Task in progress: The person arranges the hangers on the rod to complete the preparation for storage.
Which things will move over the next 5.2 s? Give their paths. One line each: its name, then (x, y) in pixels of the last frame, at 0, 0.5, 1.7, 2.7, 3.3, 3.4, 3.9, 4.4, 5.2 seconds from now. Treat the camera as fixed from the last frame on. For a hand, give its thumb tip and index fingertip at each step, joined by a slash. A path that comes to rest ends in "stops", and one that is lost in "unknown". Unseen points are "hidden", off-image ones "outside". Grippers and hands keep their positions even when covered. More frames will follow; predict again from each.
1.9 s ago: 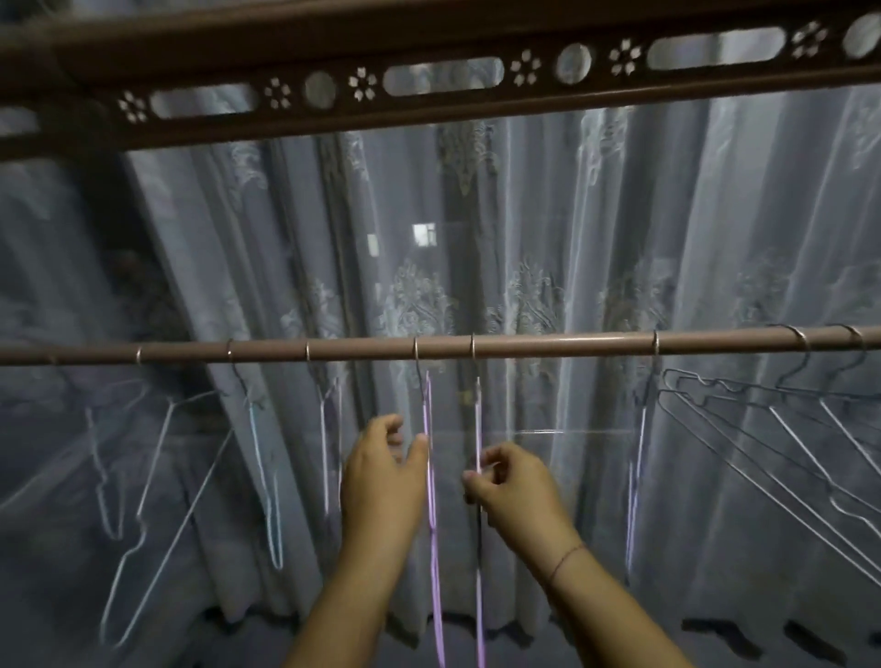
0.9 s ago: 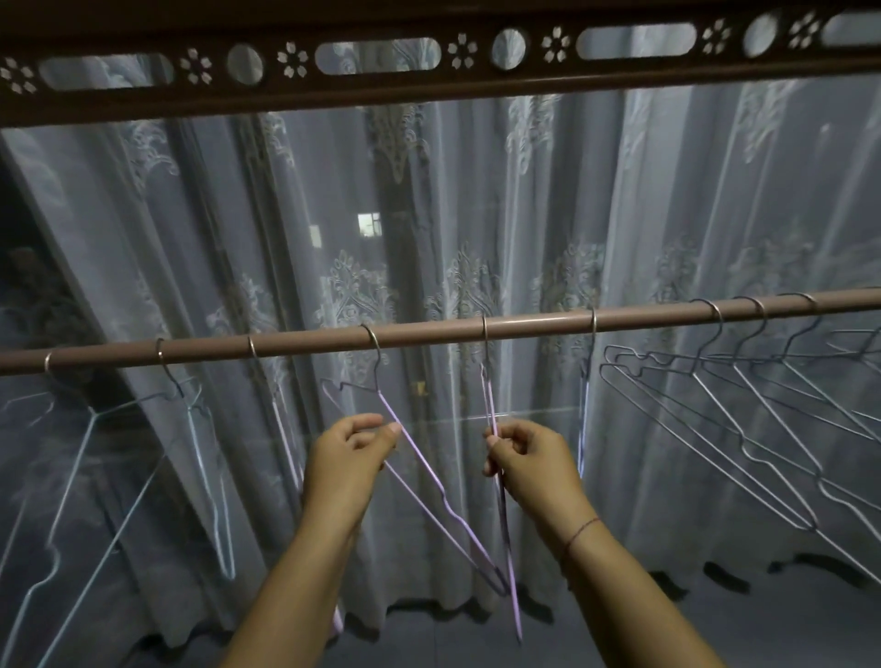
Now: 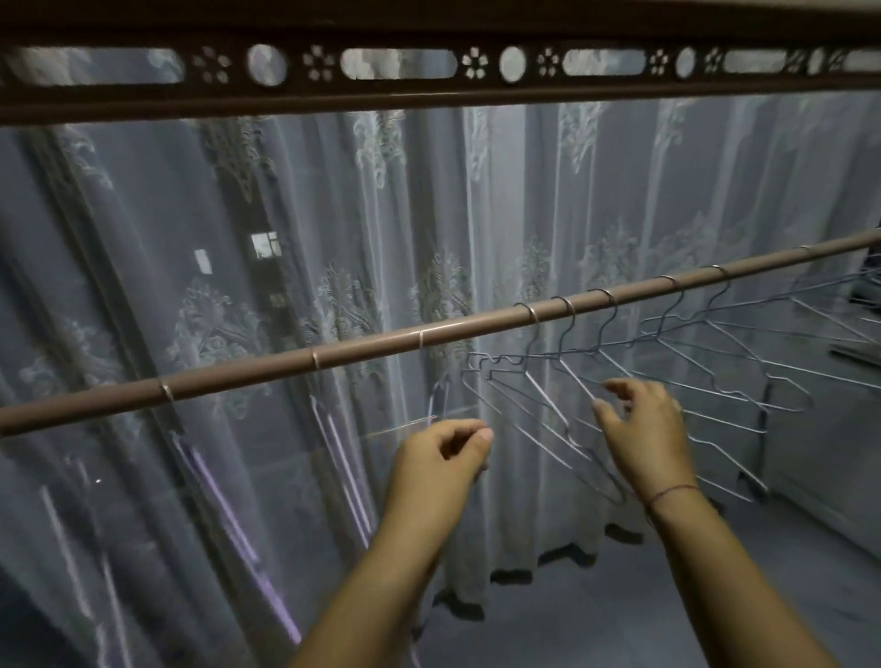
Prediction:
pale pink wire hanger: (540, 420) (571, 424) (523, 436) stops
pale lilac wire hanger: (585, 406) (628, 418) (639, 435) (639, 399) (639, 399) (639, 399) (639, 399) (647, 355) (702, 392)
turquoise wire hanger: (661, 406) (661, 406) (661, 406) (661, 406) (661, 406) (661, 406) (661, 406) (706, 412) (707, 399)
lavender wire hanger: (695, 379) (695, 379) (678, 362) (727, 363) (756, 361) (736, 363) stops
whitish lilac wire hanger: (743, 361) (743, 361) (743, 361) (773, 337) (785, 343) stops
left hand: (486, 432)/(496, 424) (576, 405)/(581, 411) (622, 357)/(591, 331) (733, 334)/(734, 340) (753, 337)/(748, 341) (747, 332)/(739, 330) (580, 370)/(550, 365) (604, 369)/(608, 357) (623, 358)/(611, 349)
right hand: (595, 400)/(603, 385) (597, 403)/(592, 394) (712, 342)/(708, 344) (780, 323)/(775, 334) (796, 321)/(789, 321) (818, 302)/(814, 293) (617, 378)/(598, 375) (655, 348)/(645, 344) (693, 342)/(678, 340)

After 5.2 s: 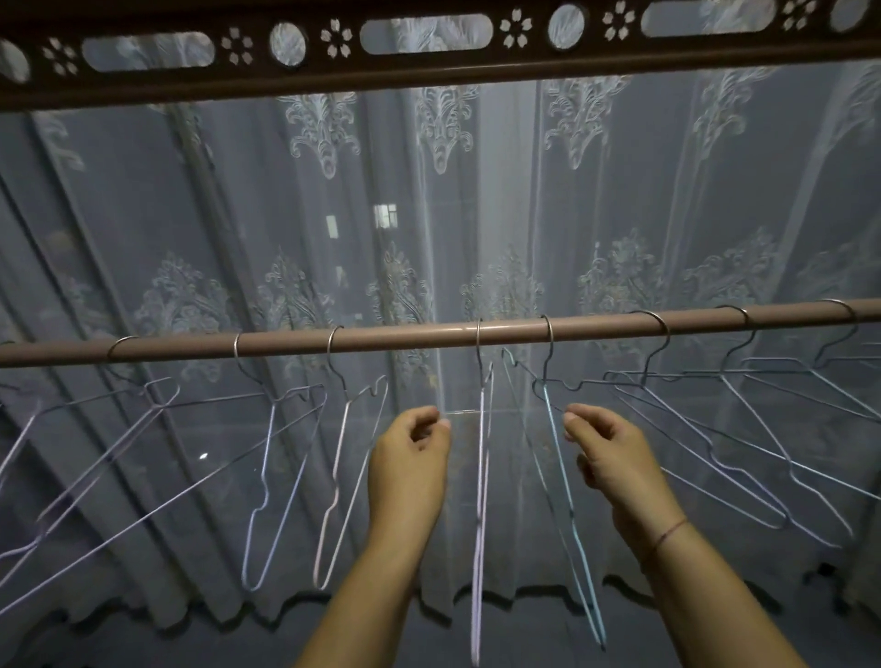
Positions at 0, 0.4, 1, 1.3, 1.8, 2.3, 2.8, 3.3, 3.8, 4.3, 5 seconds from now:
turquoise wire hanger: (564, 489) (583, 490) (583, 490) (583, 490) (583, 490) (583, 490) (583, 490) (583, 490) (583, 490) hidden hidden
left hand: (441, 413)/(440, 398) (601, 382)/(601, 366) outside outside outside outside outside outside outside outside outside
right hand: (564, 411)/(558, 402) (732, 405)/(728, 385) outside outside outside outside outside outside outside outside outside

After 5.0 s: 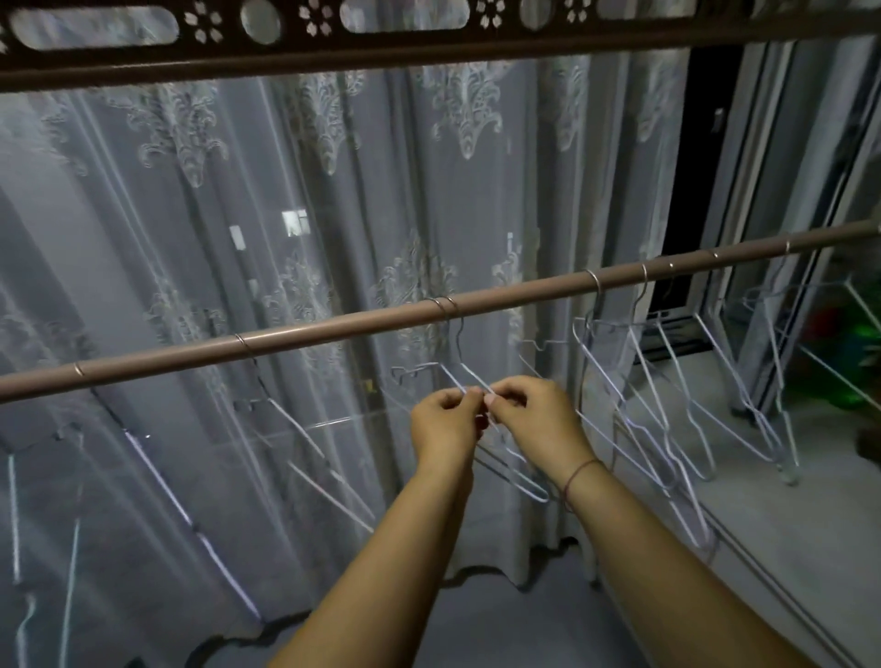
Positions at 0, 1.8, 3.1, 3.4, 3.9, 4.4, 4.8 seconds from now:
pale mint wire hanger: (461, 420) (556, 411) (556, 411) (565, 403) (464, 431) (421, 446) (497, 414)
periwinkle wire hanger: (496, 420) (604, 408) (604, 408) (604, 408) (552, 403) (525, 427) (553, 405)
left hand: (476, 391)/(490, 400) (534, 364)/(462, 363) (525, 369)/(495, 374) (536, 365)/(548, 365) (421, 372)/(436, 368) (393, 389)/(367, 389) (617, 336)/(612, 324)
right hand: (488, 392)/(481, 395) (776, 307)/(768, 303) (629, 328)/(624, 318) (586, 353)/(586, 335) (526, 358)/(521, 342) (498, 381)/(491, 365) (653, 329)/(657, 316)

